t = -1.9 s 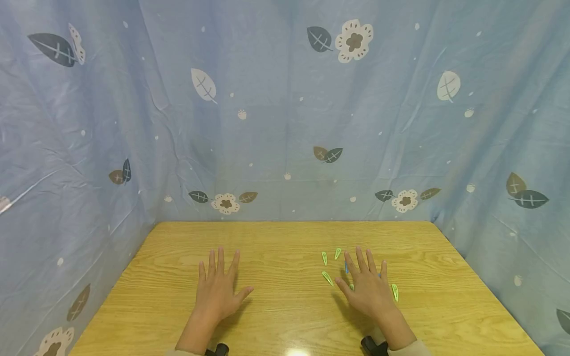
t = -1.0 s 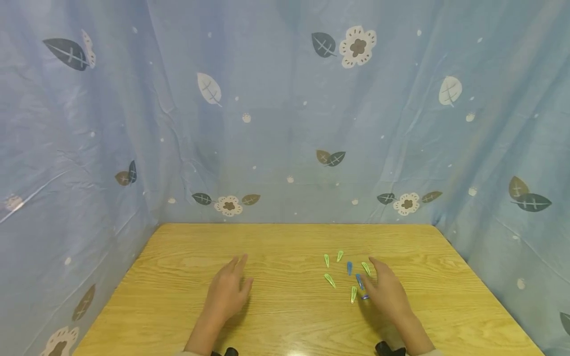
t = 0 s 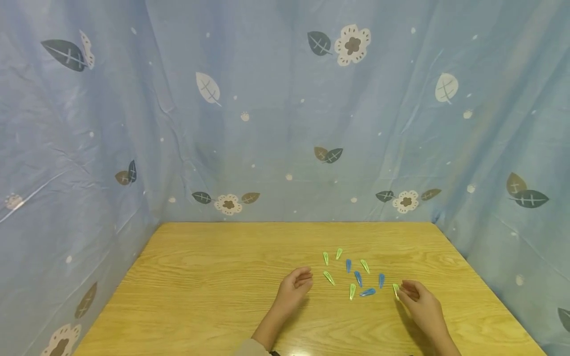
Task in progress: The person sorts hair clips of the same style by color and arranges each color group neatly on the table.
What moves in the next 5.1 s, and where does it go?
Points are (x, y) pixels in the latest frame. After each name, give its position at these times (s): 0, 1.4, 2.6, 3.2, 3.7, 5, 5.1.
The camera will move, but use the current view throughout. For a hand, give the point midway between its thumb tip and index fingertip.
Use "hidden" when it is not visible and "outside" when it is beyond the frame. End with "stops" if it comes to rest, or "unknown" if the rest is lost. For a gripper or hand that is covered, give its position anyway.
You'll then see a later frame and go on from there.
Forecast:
green hair clip: (330, 278) (329, 275) (322, 270) (293, 264) (271, 259) stops
left hand: (313, 277) (332, 275) (323, 276) (294, 265) (272, 260) stops

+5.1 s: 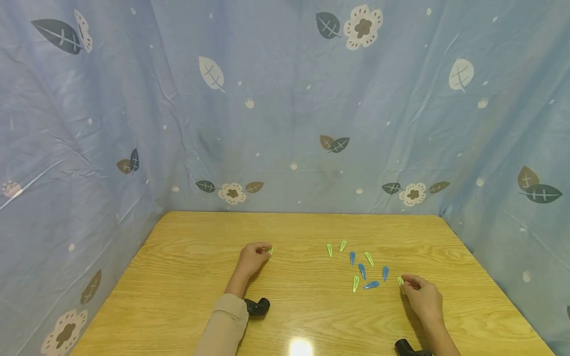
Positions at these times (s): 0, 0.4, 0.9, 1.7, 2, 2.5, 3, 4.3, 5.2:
green hair clip: (401, 283) (401, 282) (378, 272) (315, 255) (297, 255) (281, 252) (276, 251) stops
right hand: (407, 284) (406, 283) (383, 270) (319, 255) (300, 254) (283, 251) (279, 251) (285, 252) (335, 272)

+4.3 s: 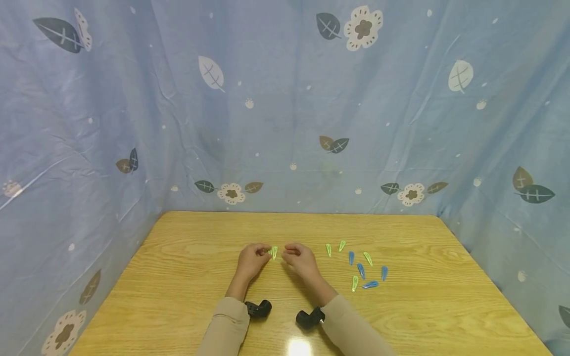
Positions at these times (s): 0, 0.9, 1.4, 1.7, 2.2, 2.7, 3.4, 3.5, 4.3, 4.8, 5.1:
green hair clip: (354, 283) (354, 283) (354, 283) (355, 283) (354, 281) (352, 280) (343, 276) (341, 276) (314, 266) (297, 259) (287, 255)
right hand: (285, 253) (334, 272) (360, 280) (360, 283) (359, 284) (357, 283) (344, 276) (343, 276) (316, 265) (299, 258) (289, 253)

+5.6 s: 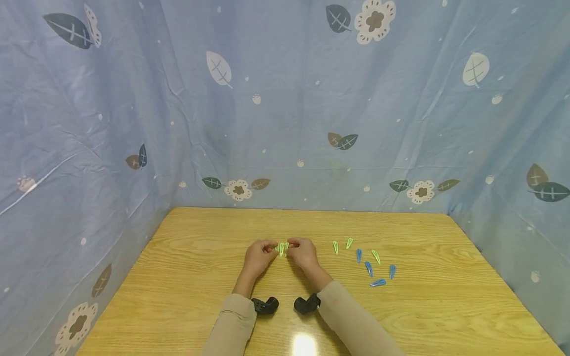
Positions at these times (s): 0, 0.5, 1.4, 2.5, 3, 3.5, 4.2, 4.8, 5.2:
right hand: (289, 248) (289, 248) (293, 249) (333, 247) (364, 246) (384, 248) (379, 252) (379, 253) (379, 248)

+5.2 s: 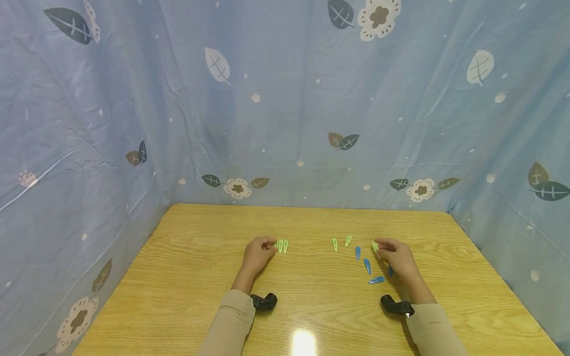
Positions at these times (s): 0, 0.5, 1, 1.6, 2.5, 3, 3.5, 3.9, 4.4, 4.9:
green hair clip: (375, 248) (365, 245) (336, 250) (304, 250) (292, 246) stops
right hand: (379, 247) (369, 242) (340, 247) (307, 249) (293, 246) (293, 247) (292, 246) (294, 242) (300, 242) (334, 233)

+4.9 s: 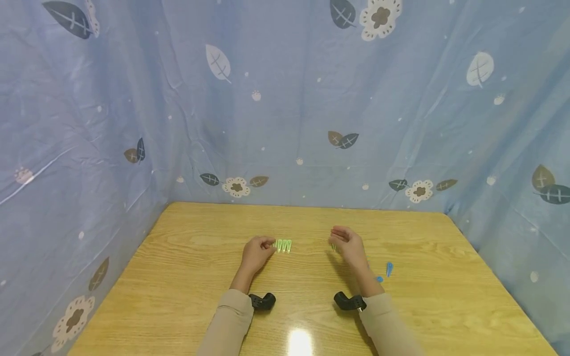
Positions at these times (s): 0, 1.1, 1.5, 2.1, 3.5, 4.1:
green hair clip: hidden (347, 241) (347, 239) (351, 235) (338, 233) (317, 240)
right hand: (334, 234) (353, 239) (351, 240) (355, 237) (341, 231) (320, 239)

